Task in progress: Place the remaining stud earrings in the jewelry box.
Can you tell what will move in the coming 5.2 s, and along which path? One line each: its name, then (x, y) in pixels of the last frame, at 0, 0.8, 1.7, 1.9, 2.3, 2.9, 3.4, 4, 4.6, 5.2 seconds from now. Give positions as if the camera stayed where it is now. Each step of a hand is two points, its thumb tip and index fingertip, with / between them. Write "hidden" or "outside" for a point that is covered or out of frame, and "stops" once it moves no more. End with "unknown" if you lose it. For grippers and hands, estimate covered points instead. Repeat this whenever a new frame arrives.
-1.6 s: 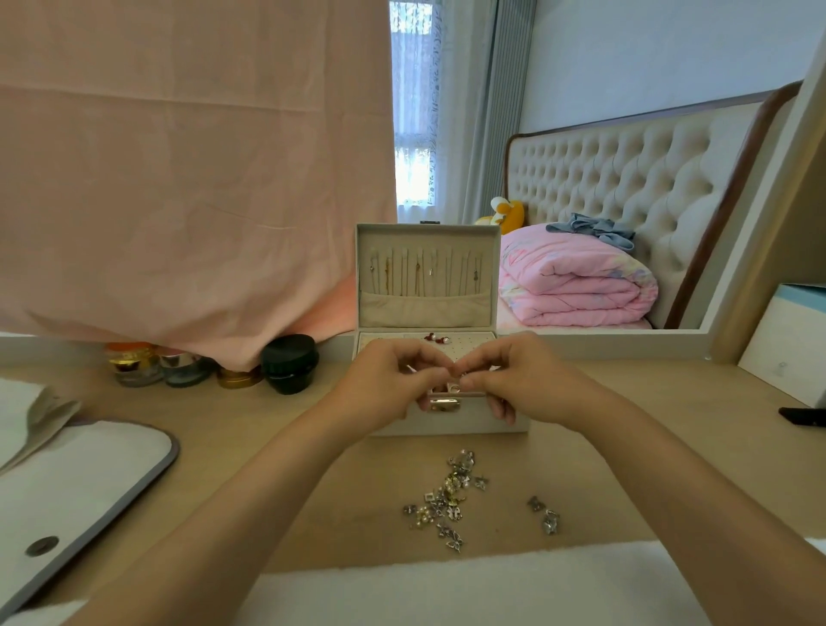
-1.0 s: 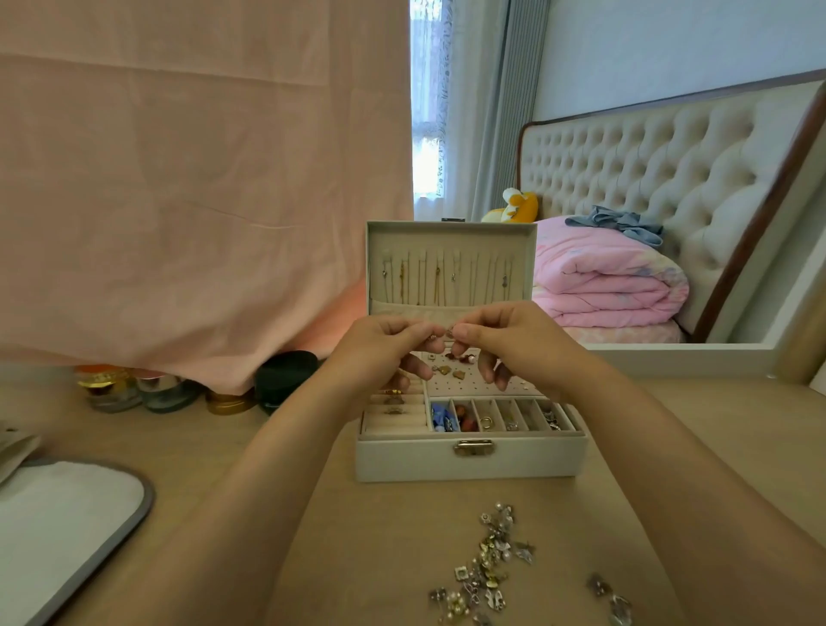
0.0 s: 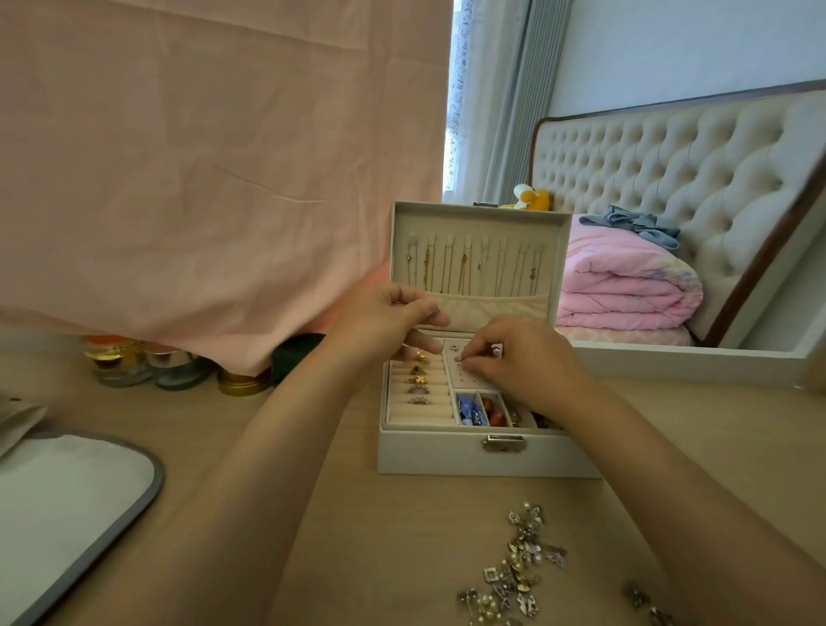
small silver stud earring: hidden (462, 311) (477, 323) (476, 322) (462, 364) (461, 372) (463, 372) (458, 376) (463, 378) (467, 380)
left hand: (433, 298)/(438, 303) (457, 309)/(465, 310) (481, 324)/(486, 318) (475, 320)/(476, 315) (446, 350)/(463, 344) (442, 367)/(469, 361) (445, 367)/(468, 360) (449, 367)/(474, 359) (485, 384)/(498, 378) (538, 537)/(546, 516)
right hand: (461, 360)/(461, 357) (460, 324)/(464, 300) (480, 326)/(481, 313) (479, 326)/(475, 312) (466, 367)/(463, 362) (464, 370)/(461, 369) (467, 369)/(461, 369) (464, 375)/(460, 377) (523, 411)/(516, 409) (545, 517)/(518, 499)

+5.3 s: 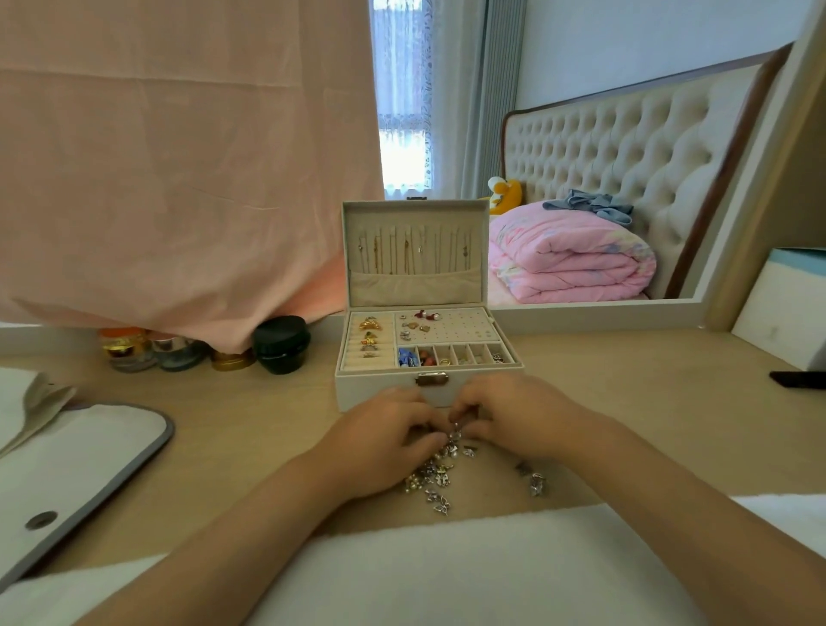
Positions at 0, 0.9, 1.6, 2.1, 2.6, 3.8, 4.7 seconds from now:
silver crystal stud earring: (524, 467) (524, 467) hidden hidden (466, 412) (418, 279) (416, 282)
silver crystal stud earring: (467, 450) (467, 450) (467, 450) (463, 432) (458, 414) (413, 277) (409, 284)
left hand: (448, 435)/(456, 428) (449, 422)/(443, 418) (449, 426)/(455, 421) (480, 444)/(487, 434) (459, 410)/(453, 418) (410, 272)/(414, 271) (410, 282)/(411, 283)
right hand: (459, 427)/(447, 417) (482, 424)/(483, 426) (478, 432)/(483, 426) (488, 428)/(479, 424) (465, 413)/(480, 425) (415, 276)/(415, 287) (417, 283)/(415, 278)

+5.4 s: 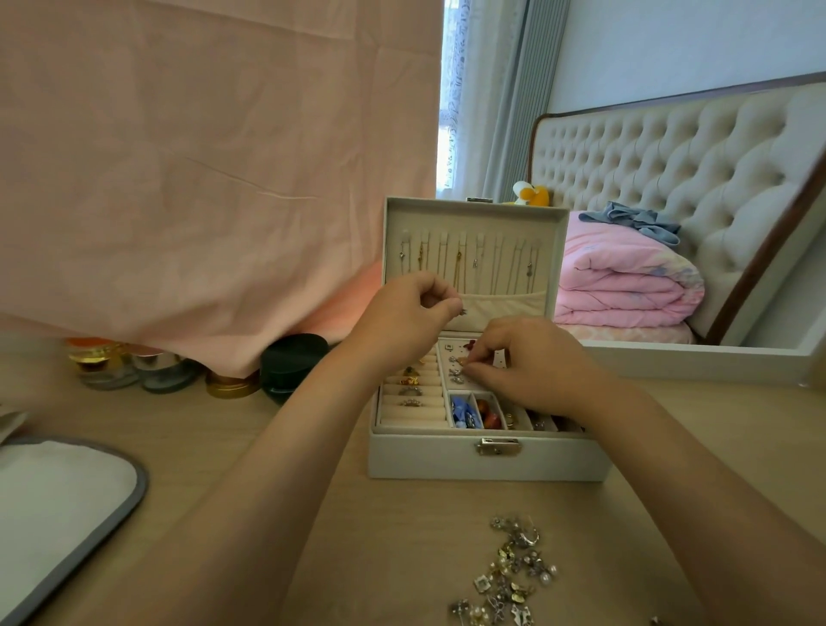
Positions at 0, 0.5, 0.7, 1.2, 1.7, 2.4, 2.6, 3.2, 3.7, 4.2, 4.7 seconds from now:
silver crystal stud earring: (462, 311) (483, 305) (484, 308) (478, 359) (478, 373) (485, 380) (487, 382) (494, 389) stops
round silver earring: (528, 537) (528, 537) (528, 537) (528, 537) (528, 537) (528, 537) (528, 537) (528, 537) (500, 524) (503, 499) (514, 452)
left hand: (462, 299)/(464, 303) (480, 298)/(483, 302) (484, 304)/(487, 303) (468, 352)/(484, 352) (466, 372)/(482, 362) (487, 377)/(489, 377) (500, 436)/(506, 433) (513, 537)/(522, 497) (502, 540)/(501, 510) (503, 519)/(507, 510) (512, 463)/(513, 445)
right hand: (461, 364)/(464, 366) (482, 314)/(486, 291) (490, 308)/(487, 297) (479, 359)/(482, 357) (482, 374)/(484, 380) (501, 380)/(481, 388) (521, 437)/(509, 447) (530, 526)/(504, 507) (506, 514)/(489, 509) (507, 492)/(499, 503) (516, 461)/(513, 449)

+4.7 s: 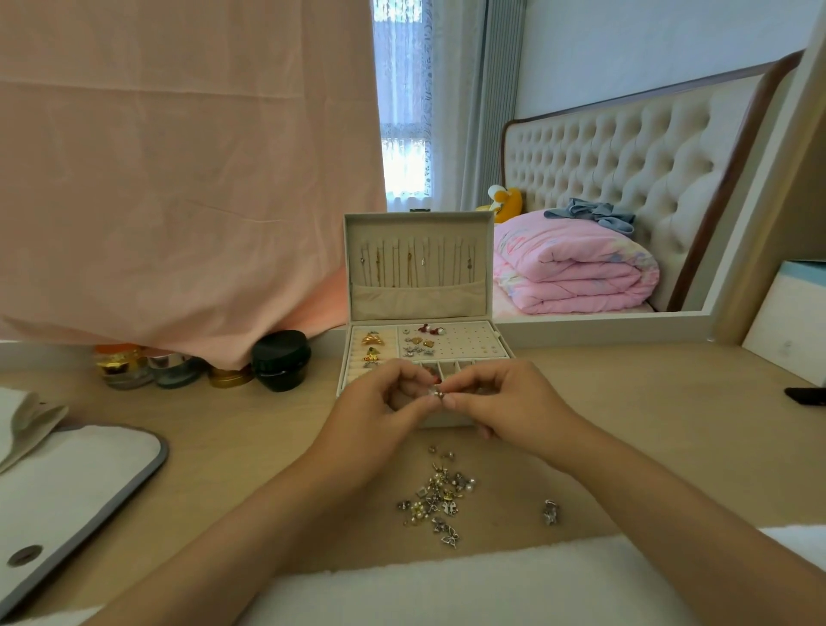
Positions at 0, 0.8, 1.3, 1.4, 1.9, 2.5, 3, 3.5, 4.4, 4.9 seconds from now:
round silver earring: (439, 394) (469, 329) (484, 324) (482, 324) (470, 327) (464, 323) (462, 325) (450, 346) (452, 358) (451, 363)
gold earring: (451, 380) (451, 380) hidden hidden hidden hidden hidden (430, 336) (446, 363) (449, 356)
left hand: (437, 401)/(435, 387) (473, 331)/(468, 308) (483, 368)/(499, 377) (482, 366)/(499, 374) (448, 368)/(459, 370) (461, 375)/(463, 378) (462, 376)/(458, 381) (436, 328)/(435, 337) (448, 355)/(450, 362) (436, 342)/(436, 348)
right hand: (443, 402)/(440, 392) (474, 332)/(472, 331) (486, 324)/(487, 329) (484, 323)/(486, 330) (473, 325)/(473, 330) (468, 322)/(468, 324) (465, 322)/(465, 324) (449, 344)/(450, 347) (452, 346)/(452, 353) (447, 371)/(445, 383)

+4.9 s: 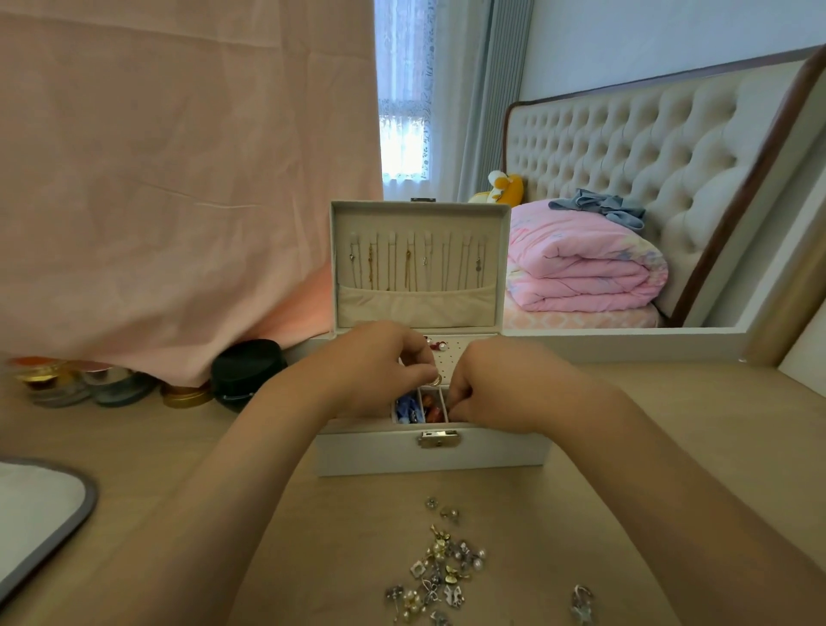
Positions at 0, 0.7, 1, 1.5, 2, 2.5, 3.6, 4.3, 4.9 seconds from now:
gold earring: (454, 384) (460, 373) (471, 378) hidden hidden hidden hidden hidden hidden
large silver earring: (582, 604) (582, 604) (582, 604) (582, 604) (582, 604) (582, 604) (502, 489) (448, 389) hidden
left hand: (439, 367)/(439, 373) (466, 359)/(460, 377) (472, 361)/(469, 379) (447, 388)/(462, 393) (453, 394)/(462, 398) (446, 408)/(457, 404) (513, 508)/(504, 495) (446, 405)/(442, 377) (450, 417)/(452, 389)
right hand: (452, 403)/(448, 418) (462, 371)/(462, 369) (472, 382)/(476, 382) (472, 413)/(466, 412) (470, 394)/(468, 396) (467, 423)/(462, 422) (503, 512)/(506, 498) (452, 387)/(456, 389) (461, 400)/(439, 405)

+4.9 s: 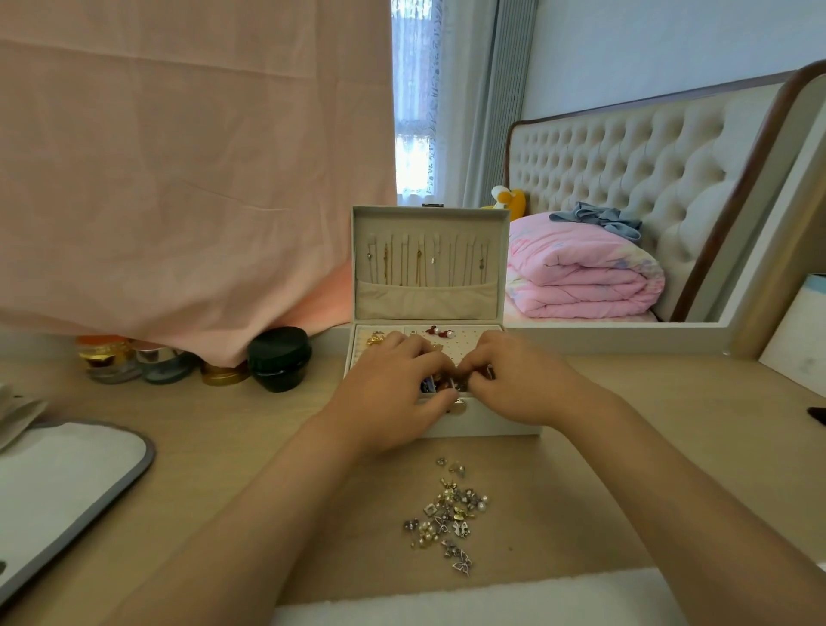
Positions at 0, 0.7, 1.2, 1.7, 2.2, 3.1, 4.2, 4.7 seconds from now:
tiny gold stud earring: (457, 469) (457, 469) (457, 469) (458, 464) (506, 332) (490, 334) (475, 288) (460, 318)
tiny silver stud earring: (441, 461) (441, 461) (442, 460) (444, 460) (475, 340) (473, 325) hidden hidden
left hand: (458, 386)/(459, 365) (431, 434)/(442, 426) (444, 462)/(448, 456) (448, 461)/(447, 449) (474, 341)/(479, 346) (477, 324)/(479, 318) (467, 289)/(475, 276) (435, 330)/(446, 313)
right hand: (467, 373)/(448, 380) (475, 454)/(448, 451) (469, 473)/(459, 465) (466, 472)/(465, 465) (507, 334)/(498, 326) (489, 335)/(487, 334) (482, 291)/(479, 284) (461, 320)/(458, 317)

